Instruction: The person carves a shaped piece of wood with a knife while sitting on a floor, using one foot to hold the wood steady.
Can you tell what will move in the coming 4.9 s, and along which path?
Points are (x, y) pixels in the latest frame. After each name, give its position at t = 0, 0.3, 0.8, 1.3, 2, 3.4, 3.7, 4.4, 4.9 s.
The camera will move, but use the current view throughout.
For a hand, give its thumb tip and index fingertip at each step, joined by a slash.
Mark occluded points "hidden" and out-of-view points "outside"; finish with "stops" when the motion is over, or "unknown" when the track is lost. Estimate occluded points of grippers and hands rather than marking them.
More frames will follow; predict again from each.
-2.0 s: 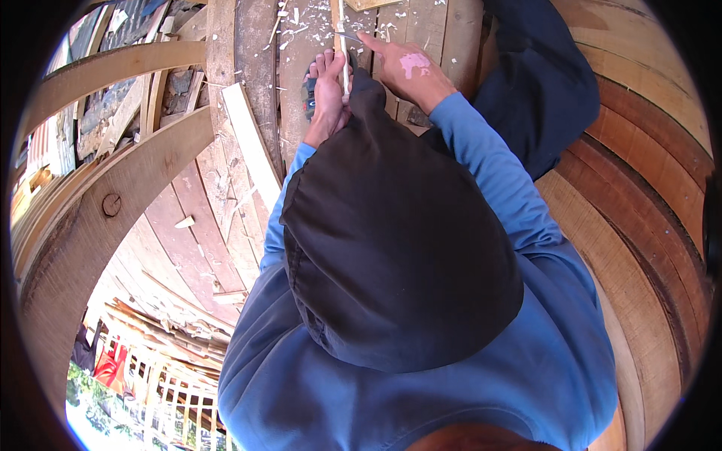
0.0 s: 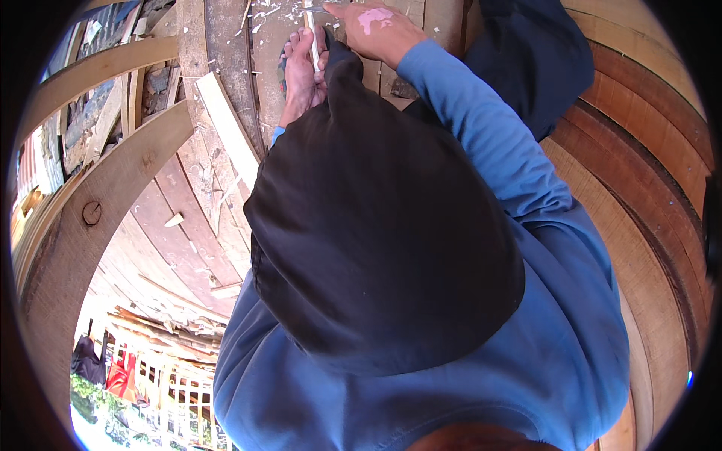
right hand: (348, 25)/(340, 16) (346, 23)/(332, 6) (338, 21)/(328, 4) (342, 23)/(339, 15) (348, 19)/(345, 17) (347, 25)/(347, 25) (334, 35)/(344, 31) (346, 21)/(348, 21) (352, 30)/(340, 16)

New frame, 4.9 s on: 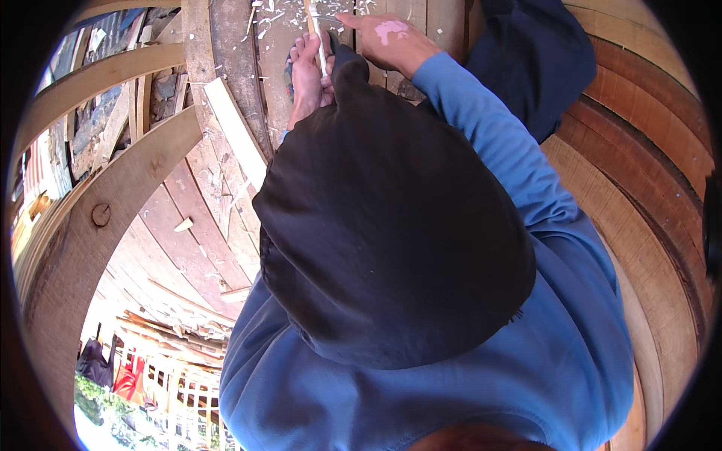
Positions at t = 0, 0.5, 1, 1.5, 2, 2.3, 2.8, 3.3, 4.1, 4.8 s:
knife with wooden handle: (329, 17) (327, 10) (317, 11) (323, 14) (317, 10) (316, 5) (321, 11) (322, 12) (317, 12) (327, 11)
right hand: (355, 31)/(342, 18) (347, 28)/(341, 18) (334, 30)/(334, 15) (340, 33)/(337, 16) (331, 35)/(332, 10) (342, 25)/(341, 13) (341, 27)/(335, 14) (347, 29)/(321, 9) (340, 22)/(345, 21) (342, 27)/(337, 17)

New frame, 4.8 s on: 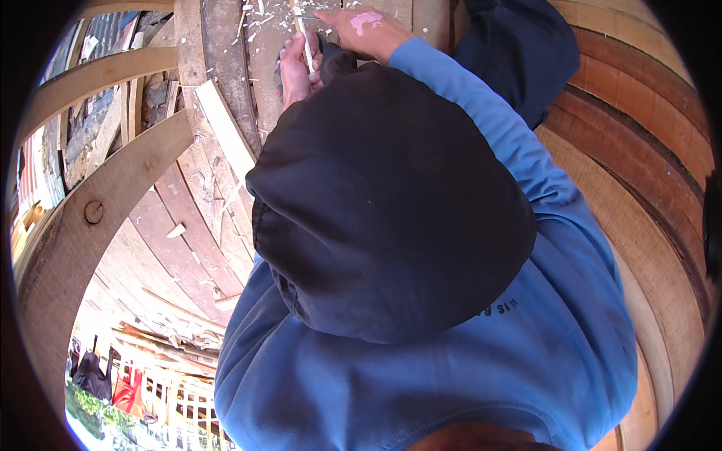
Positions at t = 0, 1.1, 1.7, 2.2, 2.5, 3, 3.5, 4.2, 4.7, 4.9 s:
notched pale wooden slat: (299, 19) (295, 22) (294, 24) (288, 5) outside hidden hidden hidden outside outside
knife with wooden handle: (310, 16) (304, 13) (305, 17) (356, 6) outside hidden hidden outside outside outside
left hand: (291, 37)/(306, 50) (291, 41)/(305, 51) (293, 38)/(304, 47) (293, 32)/(303, 38) outside outside outside outside outside outside
right hand: (325, 30)/(320, 21) (322, 22)/(330, 26) (326, 26)/(329, 24) (361, 27)/(353, 1) outside unknown

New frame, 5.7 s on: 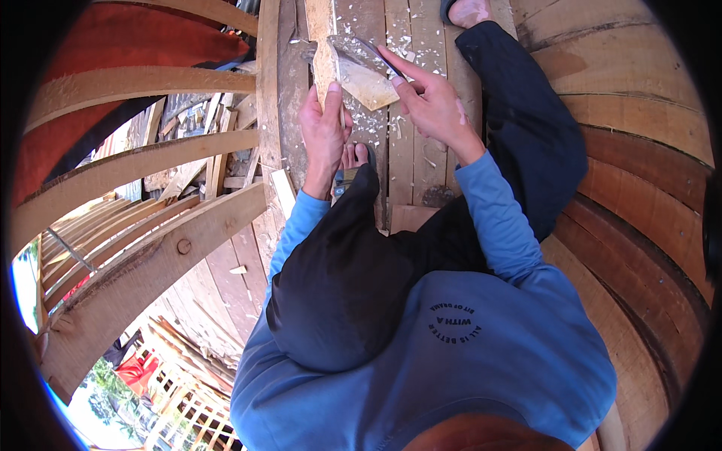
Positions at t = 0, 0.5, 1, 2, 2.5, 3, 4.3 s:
notched pale wooden slat: (324, 43) (316, 53) (339, 56) (337, 60) (336, 60) (330, 60) (332, 63)
knife with wooden handle: (387, 62) (370, 67) (403, 61) (409, 59) (406, 61) hidden (408, 63)
left hand: (334, 82)/(342, 90) (334, 98)/(347, 102) (328, 97)/(359, 98) (332, 100)/(355, 104) (332, 100)/(355, 104) (334, 100)/(353, 100) (337, 104)/(353, 99)
right hand: (397, 81)/(383, 49) (390, 92)/(374, 62) (407, 83)/(397, 49) (414, 82)/(406, 49) (412, 85)/(404, 52) unknown

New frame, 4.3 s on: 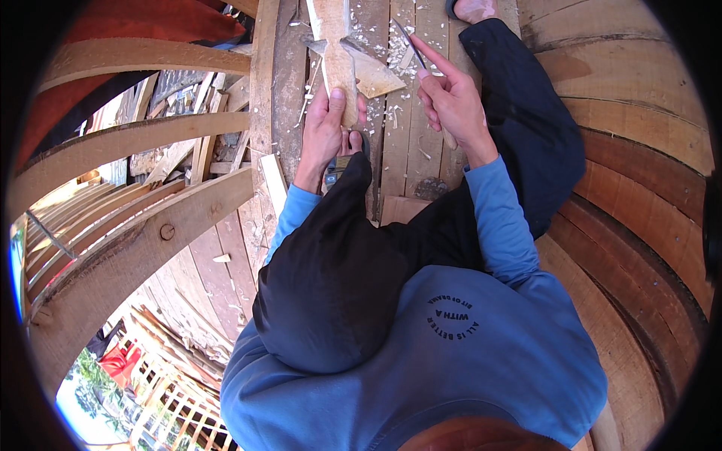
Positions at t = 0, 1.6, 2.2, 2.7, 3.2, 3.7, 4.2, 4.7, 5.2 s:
notched pale wooden slat: (335, 45) (328, 65) (339, 97) (363, 107) (370, 107) (371, 106) (366, 113) stops
knife with wooden handle: (415, 51) (365, 81) (354, 110) (373, 118) (369, 122) (368, 115) (364, 119) stops
left hand: (337, 86)/(353, 83) (339, 91)/(343, 90) (355, 122)/(356, 137) (381, 139)/(374, 147) (379, 147)/(367, 144) (375, 144)/(365, 140) (372, 146)/(372, 143) stops
right hand: (419, 77)/(414, 42) (386, 100)/(367, 77) (385, 127)/(361, 106) (407, 143)/(380, 119) (390, 137)/(385, 125) (382, 132)/(382, 121) (376, 132)/(378, 122) (375, 131)/(377, 121) (381, 135)/(379, 126)

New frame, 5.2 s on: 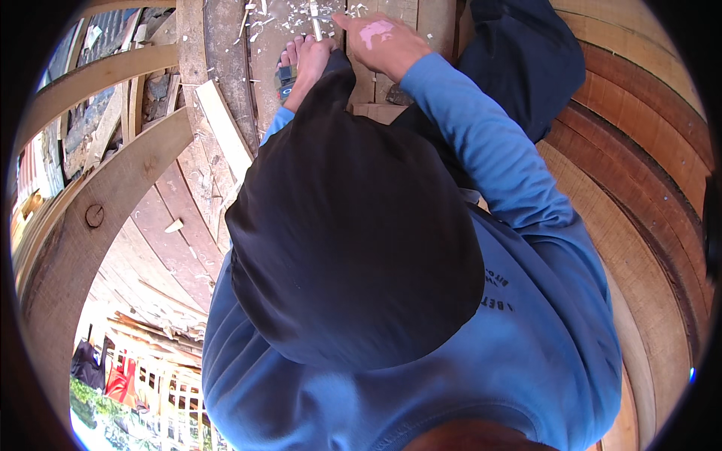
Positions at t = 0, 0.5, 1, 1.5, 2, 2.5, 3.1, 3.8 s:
left hand: (335, 52)/(332, 50) (334, 53)/(331, 48) (336, 50)/(331, 46) (325, 53)/(322, 51) (327, 48)/(318, 46) (331, 48)/(327, 47) (330, 48)/(326, 44) (324, 51)/(321, 48)

